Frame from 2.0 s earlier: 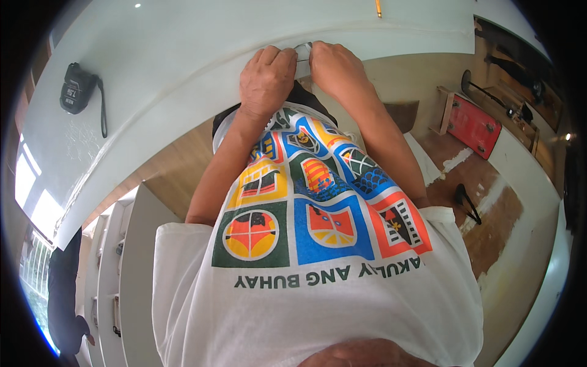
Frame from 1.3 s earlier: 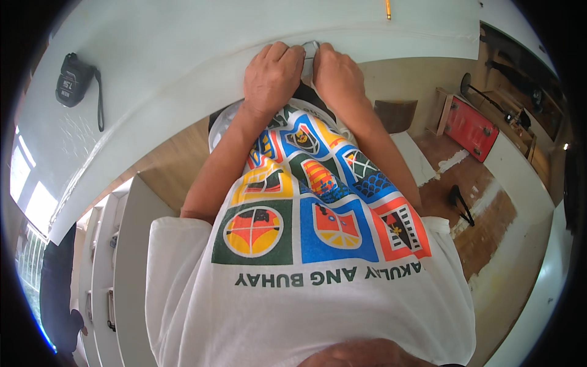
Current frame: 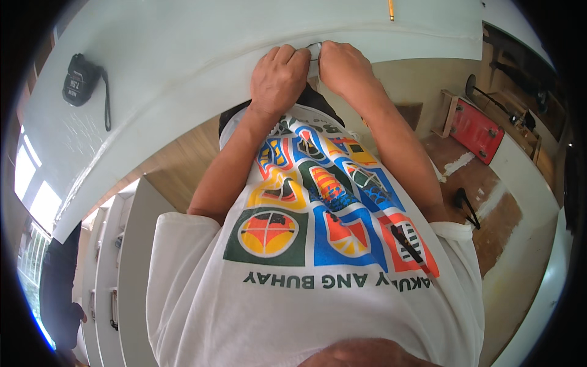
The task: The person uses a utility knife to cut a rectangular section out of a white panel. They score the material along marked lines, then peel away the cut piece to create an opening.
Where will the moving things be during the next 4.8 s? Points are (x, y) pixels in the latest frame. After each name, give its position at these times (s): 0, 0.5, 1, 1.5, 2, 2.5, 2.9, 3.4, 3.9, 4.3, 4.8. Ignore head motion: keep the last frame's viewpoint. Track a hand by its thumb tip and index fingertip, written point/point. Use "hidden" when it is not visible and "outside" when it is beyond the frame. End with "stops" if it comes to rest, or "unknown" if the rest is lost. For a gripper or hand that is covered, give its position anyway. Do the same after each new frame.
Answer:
yellow and black utility knife: (321, 45) (321, 43) (321, 48) (328, 48) (354, 50) (332, 56) stops
left hand: (305, 60)/(306, 57) (302, 62)/(305, 60) (302, 62)/(304, 57) (306, 59)/(312, 49) (304, 62)/(311, 48) (310, 60)/(314, 48) (309, 62)/(314, 50) (313, 66)/(314, 58) (314, 70)/(316, 61) (315, 70)/(321, 55) (315, 64)/(320, 51)
right hand: (326, 61)/(328, 61) (327, 59)/(328, 59) (325, 61)/(327, 61) (326, 56)/(333, 60) (347, 50)/(357, 58) (329, 59)/(337, 67) (329, 62)/(337, 67) (332, 72)/(335, 68) stops

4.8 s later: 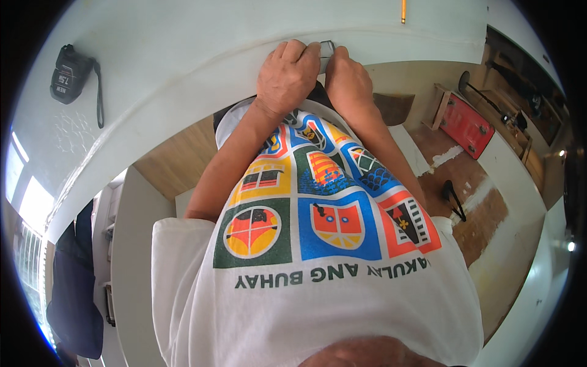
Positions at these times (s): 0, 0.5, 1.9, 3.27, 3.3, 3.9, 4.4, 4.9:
yellow and black utility knife: (333, 50) (336, 53) (344, 57) (334, 55) (335, 56) (335, 55) stops
right hand: (333, 71)/(337, 67) (335, 70)/(339, 66) (341, 62)/(348, 71) (333, 75)/(337, 71) (334, 75)/(338, 71) (334, 63)/(339, 62) (337, 62)/(345, 70) (338, 67)/(343, 68)

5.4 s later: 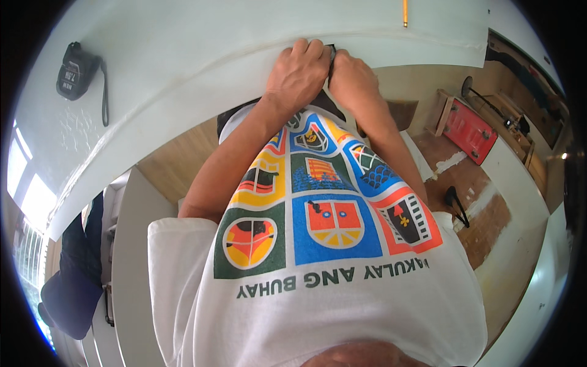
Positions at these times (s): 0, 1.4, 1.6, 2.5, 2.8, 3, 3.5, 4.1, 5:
yellow and black utility knife: (333, 55) (343, 60) (344, 61) (367, 49) (325, 49) (330, 56) (349, 69) (347, 75) (390, 96)
left hand: (320, 66)/(325, 54) (320, 67)/(321, 63) (322, 68)/(323, 64) (318, 64)/(322, 56) (303, 63)/(307, 47) (311, 74)/(312, 52) (324, 85)/(333, 61) (323, 90)/(331, 74) (325, 82)/(327, 62)
right hand: (337, 70)/(340, 68) (345, 70)/(349, 77) (344, 76)/(348, 76) (355, 56)/(362, 65) (322, 53)/(330, 63) (327, 61)/(334, 70) (348, 77)/(353, 85) (346, 84)/(350, 89) (384, 67)/(378, 62)

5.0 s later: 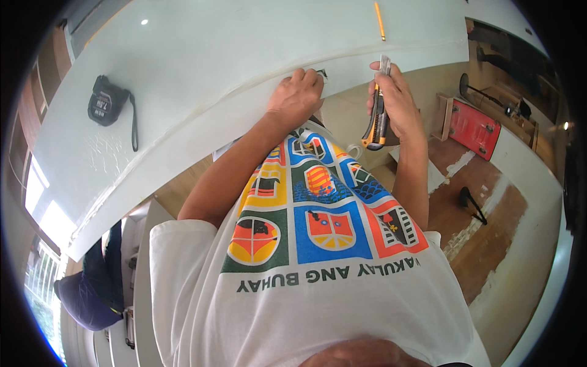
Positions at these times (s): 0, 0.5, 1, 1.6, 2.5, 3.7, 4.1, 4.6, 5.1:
yellow and black utility knife: (379, 104) (349, 122) (347, 117) (330, 106) (330, 96) (360, 95) (362, 100) (355, 106) (357, 102)
left hand: (319, 102)/(317, 83) (286, 62)/(286, 58) (266, 55)/(267, 51) (259, 49)/(258, 44) (292, 84)/(295, 58) (331, 105)/(335, 82) (333, 107)/(337, 85) (330, 111)/(337, 91) (331, 113)/(338, 93)
right hand: (367, 77)/(362, 74) (355, 113)/(336, 107) (351, 105)/(337, 91) (333, 109)/(318, 98) (329, 97)/(321, 90) (355, 101)/(363, 101) (358, 106)/(367, 106) (355, 114)/(362, 115) (360, 111)/(366, 111)

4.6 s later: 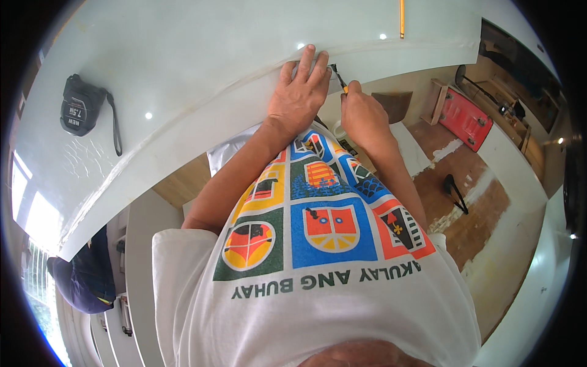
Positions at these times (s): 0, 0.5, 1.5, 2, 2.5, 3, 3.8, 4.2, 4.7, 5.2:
yellow and black utility knife: (345, 88) (347, 83) (336, 87) (317, 80) (300, 74) (318, 68) (311, 77) (307, 82) (312, 85) (296, 90)
left hand: (317, 92)/(326, 70) (317, 94)/(327, 73) (277, 54)/(274, 50) (240, 45)/(240, 41) (244, 55)/(247, 45) (267, 78)/(265, 65) (259, 85)/(255, 79) (266, 100)/(265, 90) (274, 98)/(273, 89) (270, 97)/(266, 93)
right hand: (344, 97)/(352, 97) (350, 94)/(356, 93) (326, 89)/(333, 91) (312, 84)/(314, 81) (295, 80)/(301, 75) (320, 74)/(319, 61) (323, 77)/(316, 73) (309, 89)/(313, 81) (318, 92)/(315, 82) (311, 98)/(307, 88)

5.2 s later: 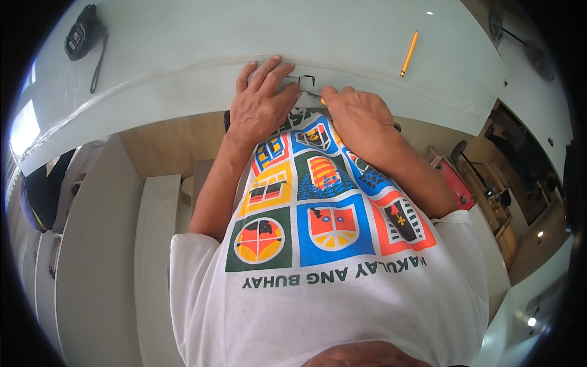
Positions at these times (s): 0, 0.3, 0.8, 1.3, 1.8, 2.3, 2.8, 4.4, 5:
yellow and black utility knife: (323, 99) (314, 94) (352, 73) (323, 77) (311, 69) (290, 67) (285, 73) (369, 80) (346, 75)
left hand: (295, 96)/(294, 90) (295, 95)/(294, 89) (294, 93)/(297, 86) (275, 83)/(286, 68) (275, 73)/(277, 61) (260, 74)/(257, 61) (253, 76)/(250, 69) (311, 68)/(313, 60) (307, 62)/(307, 52)
right hand: (334, 112)/(334, 102) (331, 109)/(331, 101) (344, 84)/(353, 84) (311, 84)/(317, 79) (301, 77)/(308, 69) (288, 74)/(284, 61) (291, 81)/(285, 62) (361, 72)/(362, 82) (340, 78)/(348, 84)

